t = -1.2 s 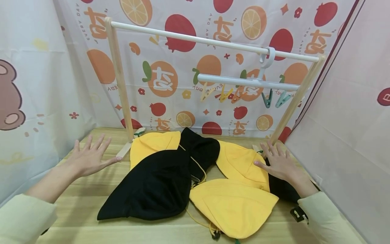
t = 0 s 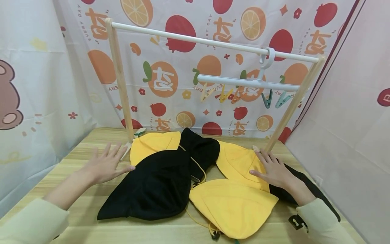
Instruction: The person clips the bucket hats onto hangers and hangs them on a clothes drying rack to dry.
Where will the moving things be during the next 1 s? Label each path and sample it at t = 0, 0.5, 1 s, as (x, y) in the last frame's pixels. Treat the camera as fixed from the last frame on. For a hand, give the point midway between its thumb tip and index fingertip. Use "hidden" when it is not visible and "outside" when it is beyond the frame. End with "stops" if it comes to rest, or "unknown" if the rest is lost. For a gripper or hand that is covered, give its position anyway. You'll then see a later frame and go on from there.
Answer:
left hand: (120, 157) (154, 170) (182, 195)
right hand: (243, 162) (232, 175) (222, 208)

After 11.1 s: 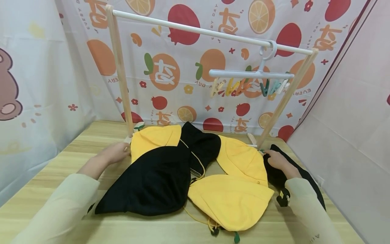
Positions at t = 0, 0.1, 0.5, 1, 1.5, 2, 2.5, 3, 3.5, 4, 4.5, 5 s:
yellow bucket hat with green sprout: (231, 200) (231, 200) (231, 200) (231, 200) (231, 198) (230, 192) (227, 189) (230, 185) (235, 170) (236, 161) (235, 156) (236, 155)
right hand: (256, 155) (256, 152) (233, 180) (224, 220) (224, 218) (227, 203) (227, 189) (229, 176) (239, 157) (239, 141) (267, 96) (270, 87)

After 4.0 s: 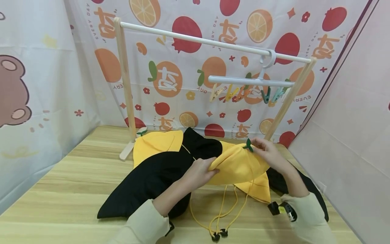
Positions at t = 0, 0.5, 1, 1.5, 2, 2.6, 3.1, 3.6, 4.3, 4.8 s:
yellow bucket hat with green sprout: (238, 165) (236, 161) (237, 159) (234, 159) (219, 158) (212, 149) (214, 146) (214, 143) (215, 142) (217, 139)
pale blue hanger with colorful clips: (257, 82) (257, 82) (257, 81) (247, 80) (213, 74) (207, 72) (208, 73) (207, 72) (202, 72) (197, 72)
left hand: (210, 169) (207, 164) (206, 162) (204, 162) (190, 158) (185, 152) (186, 149) (186, 147) stops
right hand: (240, 145) (267, 102) (270, 93) (260, 95) (234, 93) (232, 95) (253, 88) (244, 95) (227, 102) (220, 100)

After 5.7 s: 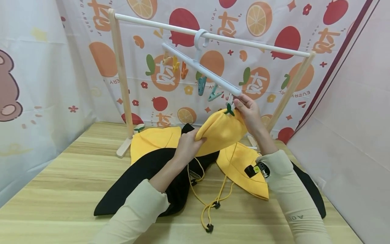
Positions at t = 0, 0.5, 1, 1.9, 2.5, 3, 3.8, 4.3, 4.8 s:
yellow bucket hat with green sprout: (222, 131) (222, 129) (218, 123) (221, 118) (221, 119) (209, 120) (215, 124) stops
left hand: (196, 137) (204, 138) (212, 139) (202, 145) (162, 161) (147, 179) (147, 199) stops
right hand: (223, 97) (226, 99) (207, 134) (228, 123) (229, 122) (214, 128) (173, 183) (171, 185) (170, 177)

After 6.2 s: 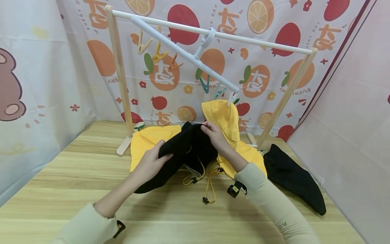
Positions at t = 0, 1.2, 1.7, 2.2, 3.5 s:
black bucket hat: (172, 155) (183, 138) (189, 140) (195, 138) (203, 134)
left hand: (159, 154) (164, 130) (172, 129) (178, 129) (192, 122)
right hand: (190, 128) (212, 90) stops

